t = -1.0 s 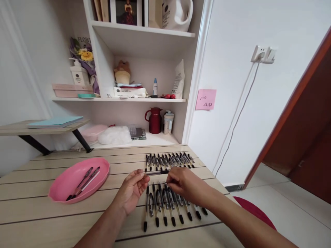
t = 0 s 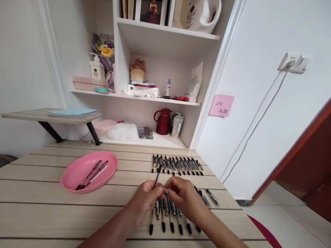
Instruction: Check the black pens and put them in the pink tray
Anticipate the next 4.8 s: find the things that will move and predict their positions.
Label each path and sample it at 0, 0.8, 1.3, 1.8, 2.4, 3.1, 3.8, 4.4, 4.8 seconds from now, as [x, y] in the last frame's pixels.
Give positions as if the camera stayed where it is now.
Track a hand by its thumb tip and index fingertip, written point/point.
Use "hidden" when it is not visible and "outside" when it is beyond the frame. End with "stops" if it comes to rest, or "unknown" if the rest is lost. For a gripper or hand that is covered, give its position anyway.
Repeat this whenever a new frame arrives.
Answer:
black pen with clear barrel: [156, 180] [170, 163] [170, 162] [170, 162] [170, 162] [169, 163] [164, 165] [173, 170] [174, 172]
clear and black pen cap: [213, 197] [213, 197] [213, 197] [213, 197] [213, 197] [213, 197] [213, 197] [194, 164] [189, 160]
left hand: [164, 187]/[162, 192] [168, 169]/[171, 178] [167, 170]/[169, 178] [167, 170]/[167, 182] [168, 171]/[168, 182] [168, 170]/[170, 179] [165, 169]/[167, 174] [171, 175]/[174, 183] [172, 177]/[174, 185]
right hand: [167, 192]/[166, 193] [179, 154]/[178, 157] [176, 158]/[176, 160] [176, 155]/[176, 161] [176, 157]/[174, 157] [175, 159]/[174, 158] [186, 162]/[184, 163] [196, 165]/[195, 164] [191, 158]/[192, 158]

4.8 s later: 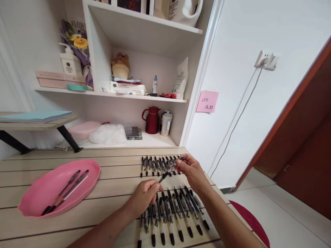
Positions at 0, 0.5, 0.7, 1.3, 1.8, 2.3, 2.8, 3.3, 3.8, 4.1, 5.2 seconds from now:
black pen with clear barrel: [161, 179] [162, 178] [162, 178] [164, 180] [101, 155] [82, 176] [80, 186] stops
black pen with clear barrel: [198, 207] [198, 207] [198, 207] [198, 207] [198, 207] [198, 207] [198, 207] [191, 195] [159, 191] [169, 186] [168, 168]
clear and black pen cap: [177, 163] [169, 171] [169, 172] [172, 173] hidden hidden hidden hidden hidden hidden hidden
left hand: [160, 183]/[164, 190] [160, 184]/[162, 195] [162, 185]/[165, 193] [160, 186]/[167, 178] [97, 164]/[103, 161] [91, 172]/[88, 175] [148, 189]/[149, 190] [175, 195]/[175, 193] [161, 183]/[164, 185] [169, 191]/[174, 196] [168, 171]/[171, 174]
right hand: [179, 160]/[180, 159] [169, 171]/[168, 170] [169, 172]/[169, 171] [174, 171]/[171, 167] [181, 168]/[178, 170] [187, 179]/[188, 183] [205, 200]/[210, 209] [204, 216]/[207, 225] [206, 206]/[207, 205] [206, 197]/[202, 192] [177, 159]/[176, 159]

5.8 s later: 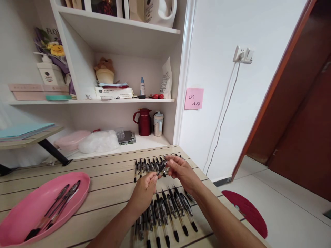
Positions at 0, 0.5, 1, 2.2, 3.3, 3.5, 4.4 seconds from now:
black pen with clear barrel: [160, 171] [161, 175] [161, 174] [162, 175] [92, 190] [72, 194] hidden
black pen with clear barrel: [186, 208] [186, 208] [186, 208] [186, 208] [186, 208] [186, 208] [172, 208]
clear and black pen cap: [188, 196] [188, 196] [188, 196] [166, 171] hidden hidden hidden
right hand: [170, 162]/[167, 163] [167, 166]/[168, 169] [169, 172]/[171, 173] [168, 170]/[166, 167] [174, 166]/[175, 169] [175, 175]/[177, 180] [166, 175]/[173, 180]

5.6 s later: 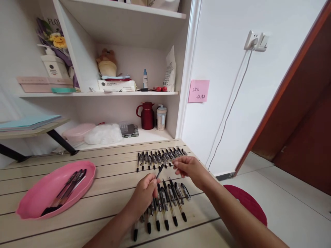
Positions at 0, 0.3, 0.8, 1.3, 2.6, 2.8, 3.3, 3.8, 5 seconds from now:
black pen with clear barrel: [158, 174] [153, 169] [155, 169] [156, 170] [156, 171] [156, 170] [156, 171] [154, 170] [152, 171]
left hand: [158, 180]/[159, 185] [152, 174]/[153, 177] [154, 175]/[155, 179] [155, 176]/[157, 180] [154, 177]/[157, 181] [154, 177]/[157, 182] [154, 177]/[156, 181] [153, 178]/[154, 179] [151, 177]/[151, 175]
right hand: [174, 163]/[174, 164] [164, 151]/[164, 151] [161, 158]/[160, 159] [162, 159]/[164, 161] [162, 160]/[163, 163] [162, 159]/[161, 161] [160, 163]/[161, 163] [160, 163]/[160, 163] [180, 179]/[179, 177]

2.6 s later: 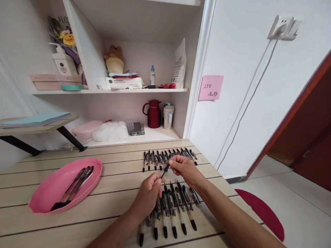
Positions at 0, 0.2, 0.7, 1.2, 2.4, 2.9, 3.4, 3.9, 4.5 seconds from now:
black pen with clear barrel: [163, 173] [164, 172] [163, 173] [161, 172] [158, 172] [162, 175] [163, 176] [163, 174] [81, 174]
clear and black pen cap: [194, 196] [194, 196] [194, 196] [194, 196] [194, 196] [178, 164] [170, 170] [169, 169] hidden
left hand: [162, 180]/[164, 184] [162, 179]/[164, 185] [161, 179]/[164, 184] [160, 180]/[160, 181] [158, 179]/[158, 177] [161, 183]/[161, 182] [162, 184]/[162, 184] [158, 181]/[160, 181] [81, 174]/[76, 183]
right hand: [169, 162]/[171, 165] [170, 161]/[168, 162] [168, 165]/[168, 165] [168, 165]/[167, 164] [189, 183]/[187, 180] [182, 160]/[183, 162] [172, 164]/[172, 165] [170, 166]/[168, 168] [179, 169]/[181, 174]

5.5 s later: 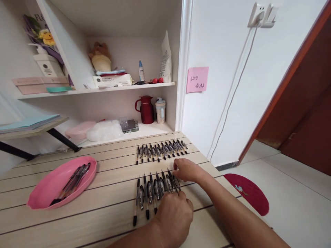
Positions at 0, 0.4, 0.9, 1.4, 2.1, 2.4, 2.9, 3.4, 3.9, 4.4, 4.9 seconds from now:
black pen with clear barrel: [174, 183] [171, 177] [148, 163] [142, 158] [150, 164] [147, 174] [149, 173] [149, 173] [150, 173] [148, 162] [147, 164]
left hand: [187, 215]/[187, 212] [171, 195]/[176, 194] [134, 169]/[135, 165] [130, 170]/[129, 165] [138, 176]/[138, 171] [144, 177]/[149, 172] [146, 176]/[152, 172] [146, 176]/[152, 171] [148, 178]/[153, 171] [147, 166]/[150, 163] [147, 169]/[148, 166]
right hand: [176, 174]/[175, 172] [179, 175]/[175, 172] [180, 172]/[178, 171] [187, 190]/[183, 186] [163, 152]/[164, 152] [152, 166]/[152, 165] [160, 157]/[161, 152] [156, 162]/[157, 156] [156, 166]/[155, 163] [153, 156]/[155, 156] [151, 158]/[152, 157]

